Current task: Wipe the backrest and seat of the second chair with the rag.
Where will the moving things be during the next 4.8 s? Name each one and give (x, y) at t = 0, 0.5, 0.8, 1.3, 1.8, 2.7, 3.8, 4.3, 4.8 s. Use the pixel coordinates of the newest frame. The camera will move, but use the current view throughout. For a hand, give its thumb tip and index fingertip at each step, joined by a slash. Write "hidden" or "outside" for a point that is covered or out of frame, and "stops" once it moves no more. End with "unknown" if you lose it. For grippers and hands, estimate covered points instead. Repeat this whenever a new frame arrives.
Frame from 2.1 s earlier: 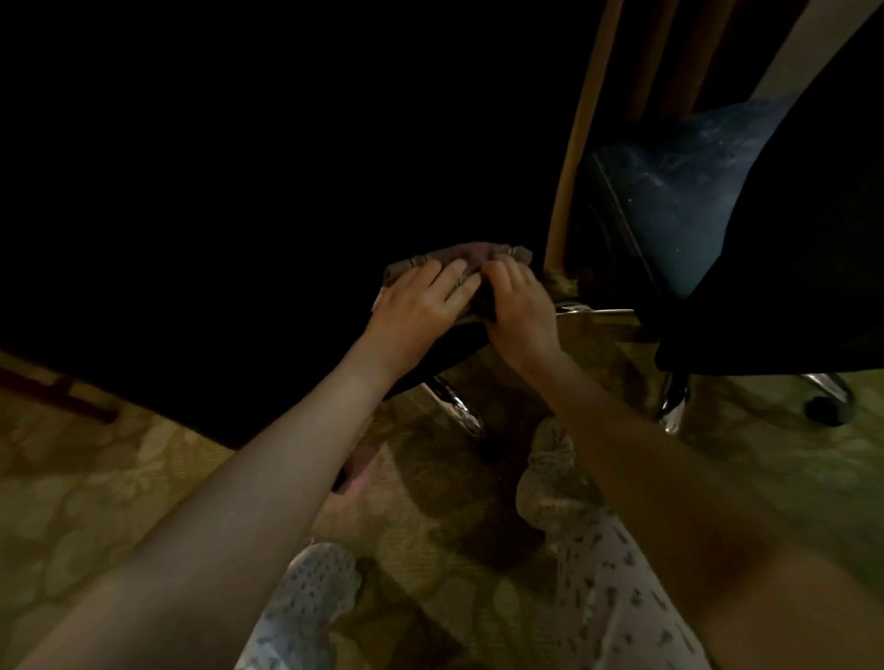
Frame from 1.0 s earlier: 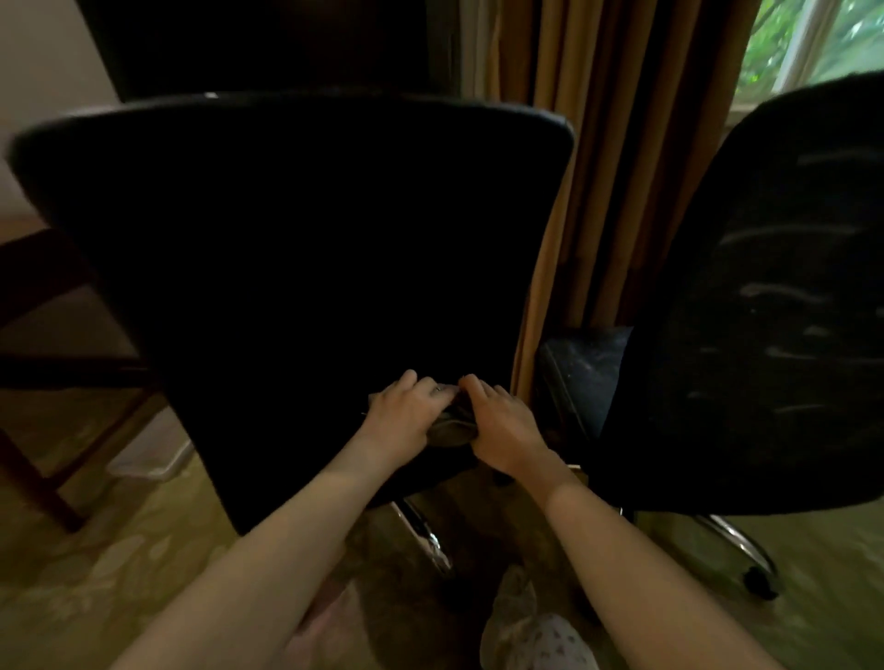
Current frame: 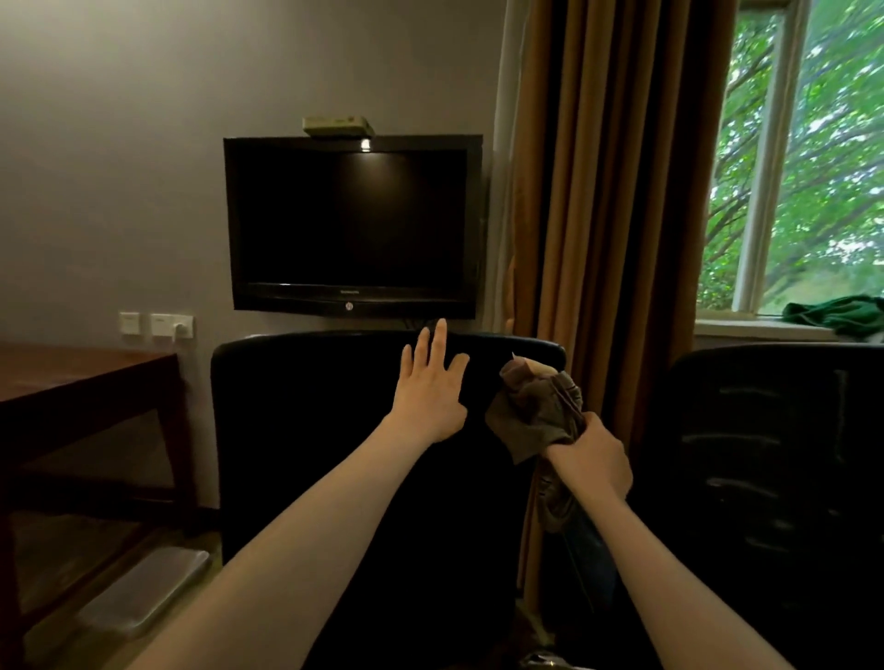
brown striped rag: (536, 412) (522, 437) (490, 418) (393, 426) (400, 415) (794, 394) (656, 370) (654, 326) (651, 437)
black office chair: (373, 504) (375, 496) (363, 506) (302, 510) (280, 502) (435, 452) stops
left hand: (459, 399)/(462, 351) (442, 391)/(432, 318) (412, 392)/(397, 322) (329, 374)/(323, 320) (372, 348)/(397, 310) (760, 381)/(747, 313) (674, 404)/(660, 347) (632, 352)/(646, 321) (623, 481)/(643, 445)
right hand: (540, 433)/(567, 421) (550, 435)/(547, 393) (526, 413)/(517, 377) (418, 406)/(413, 373) (419, 405)/(420, 372) (837, 385)/(821, 344) (661, 356)/(671, 346) (679, 331)/(669, 303) (675, 461)/(661, 435)

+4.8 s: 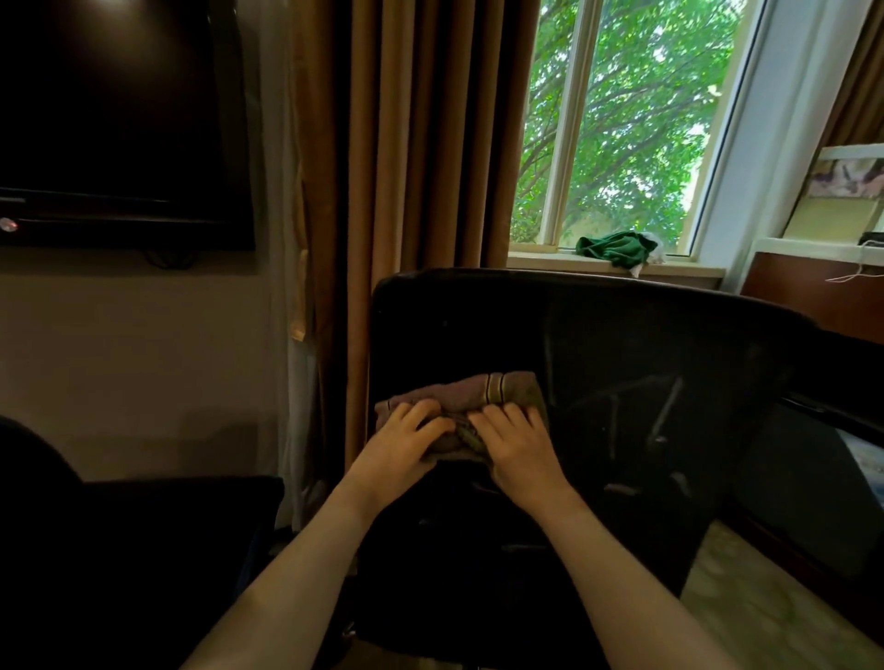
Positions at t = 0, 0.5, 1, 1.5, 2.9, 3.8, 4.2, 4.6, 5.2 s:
brown striped rag: (463, 410) (427, 330) (435, 315) (443, 417) (487, 377) (518, 375) (504, 415) (495, 486) (502, 354)
left hand: (432, 466)/(453, 423) (405, 344)/(412, 302) (399, 361)/(397, 326) (410, 426)/(433, 396) (459, 400)/(465, 365) (458, 422)/(503, 379) (443, 476)/(491, 424) (463, 505)/(496, 475) (460, 372)/(489, 326)
right hand: (489, 438)/(474, 408) (454, 306)/(449, 287) (422, 327)/(410, 302) (457, 402)/(445, 385) (511, 386)/(494, 358) (541, 422)/(534, 376) (526, 483)/(518, 436) (517, 512)/(502, 481) (527, 373)/(529, 327)

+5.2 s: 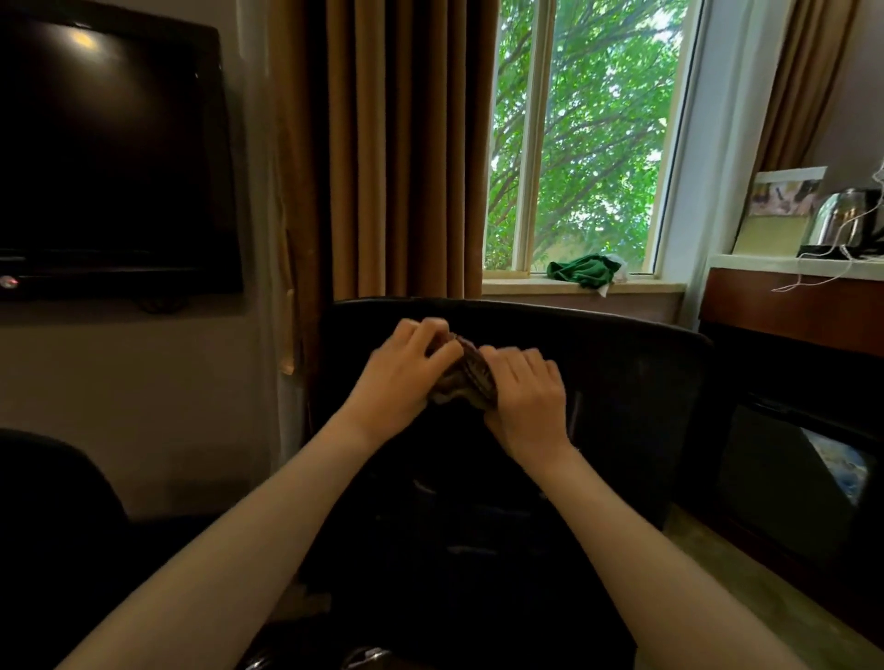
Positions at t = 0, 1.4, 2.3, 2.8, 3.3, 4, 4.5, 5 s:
brown striped rag: (466, 373) (431, 453) (481, 380) (502, 416) (503, 472) (660, 349) (594, 445) (608, 479)
left hand: (432, 391)/(452, 350) (405, 480)/(415, 447) (462, 407)/(461, 361) (460, 433)/(491, 400) (454, 494)/(494, 457) (606, 347)/(650, 320) (540, 462)/(584, 431) (575, 484)/(611, 457)
right hand: (489, 389)/(487, 349) (442, 443)/(441, 439) (508, 370)/(500, 352) (523, 417)/(519, 394) (529, 487)/(519, 455) (679, 360)/(683, 320) (600, 485)/(610, 433) (622, 524)/(623, 478)

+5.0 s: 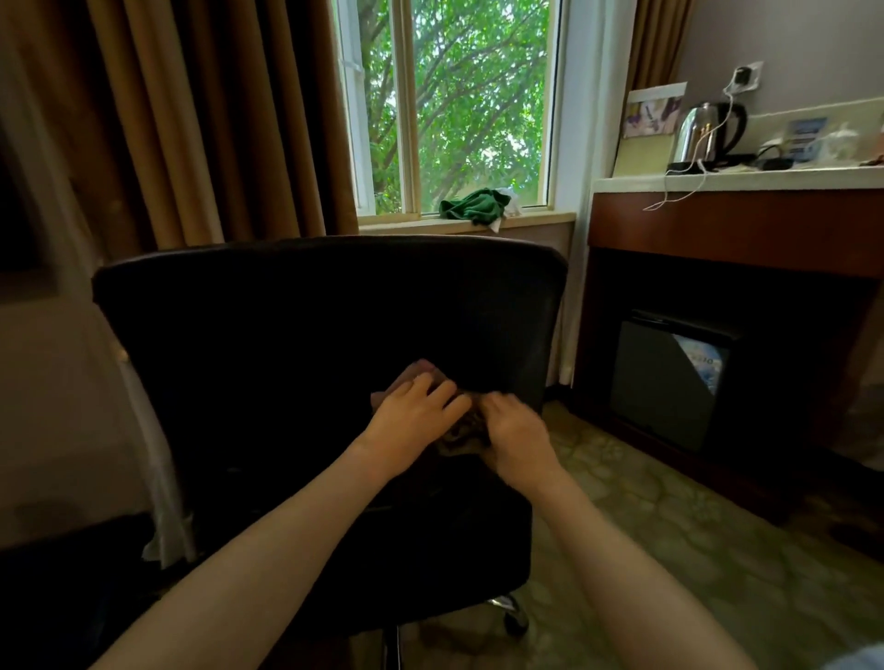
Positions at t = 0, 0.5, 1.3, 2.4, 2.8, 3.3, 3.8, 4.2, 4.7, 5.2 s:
brown striped rag: (460, 417) (557, 323) (475, 446) (409, 442) (399, 530) (373, 563) (277, 433) (290, 484) (338, 572) (230, 498)
left hand: (423, 429)/(458, 395) (498, 342)/(543, 310) (441, 465)/(469, 446) (372, 461)/(398, 437) (362, 549)/(388, 522) (325, 600)/(363, 550) (234, 447)/(254, 424) (264, 507)/(274, 486) (305, 580)/(332, 545) (175, 532)/(201, 496)
right hand: (480, 459)/(477, 414) (557, 334)/(565, 303) (465, 469)/(481, 440) (423, 474)/(426, 421) (416, 554)/(407, 509) (407, 581)/(385, 543) (307, 445)/(292, 407) (305, 474)/(295, 460) (374, 604)/(356, 565) (268, 498)/(251, 479)

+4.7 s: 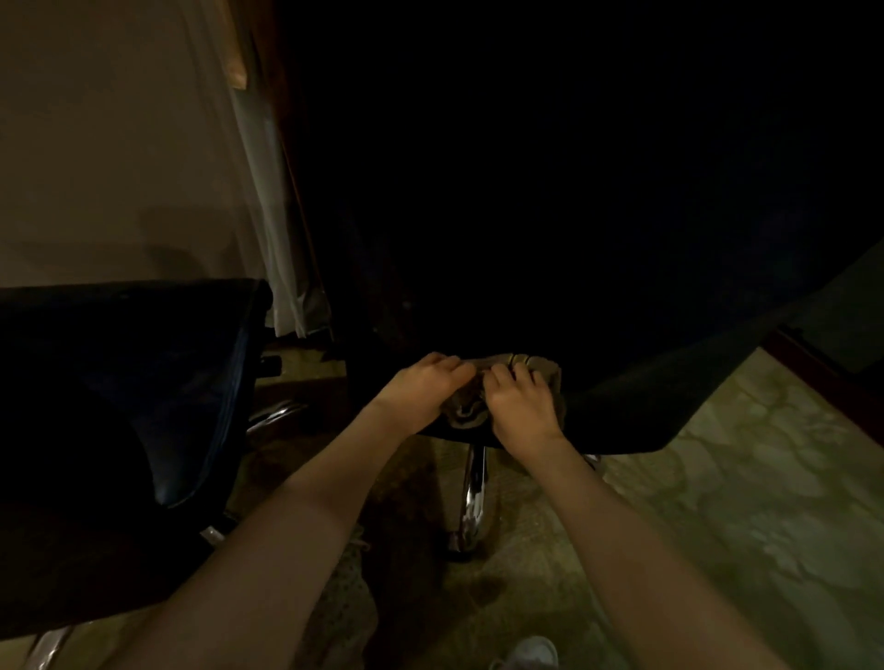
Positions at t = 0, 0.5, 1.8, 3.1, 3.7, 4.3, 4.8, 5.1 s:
brown striped rag: (477, 390) (401, 273) (397, 283) (369, 309) (441, 408) (456, 384) (483, 449) (524, 438)
left hand: (442, 388)/(475, 361) (331, 299)/(371, 260) (364, 309)/(372, 292) (329, 346)/(320, 342) (402, 425)/(410, 406) (425, 399)/(440, 377) (453, 445)/(475, 423) (471, 471)/(506, 429)
right hand: (509, 431)/(497, 389) (446, 287)/(428, 255) (396, 261)/(406, 269) (358, 338)/(354, 329) (457, 453)/(443, 419) (471, 378)/(461, 358) (500, 505)/(492, 464) (543, 467)/(535, 434)

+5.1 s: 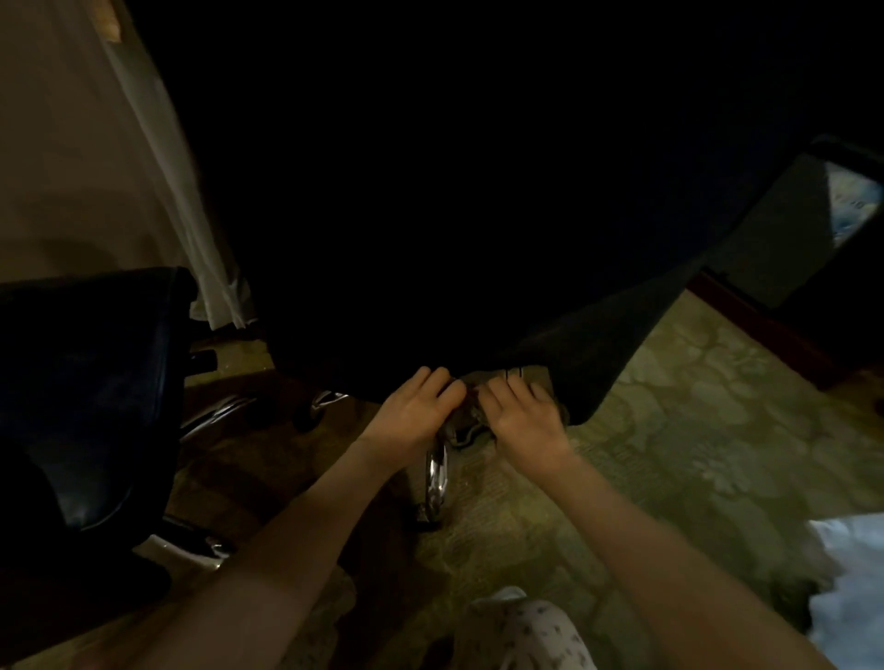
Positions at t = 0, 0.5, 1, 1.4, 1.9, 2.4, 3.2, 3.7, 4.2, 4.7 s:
brown striped rag: (477, 403) (387, 368) (316, 355) (350, 396) (387, 405) (524, 338) (499, 406) (624, 355) (622, 341) (550, 414)
left hand: (426, 443)/(457, 396) (350, 394)/(355, 363) (270, 391)/(268, 367) (318, 429)/(315, 392) (365, 398)/(376, 367) (454, 365)/(500, 321) (446, 420)/(482, 395) (546, 355)/(604, 324) (583, 339)/(595, 336) (521, 394)/(549, 365)
right hand: (498, 429)/(487, 398) (409, 371)/(392, 351) (309, 374)/(310, 368) (345, 419)/(328, 396) (403, 404)/(395, 372) (554, 349)/(541, 310) (510, 421)/(491, 393) (656, 366)/(650, 321) (647, 359)/(639, 335) (572, 432)/(566, 398)

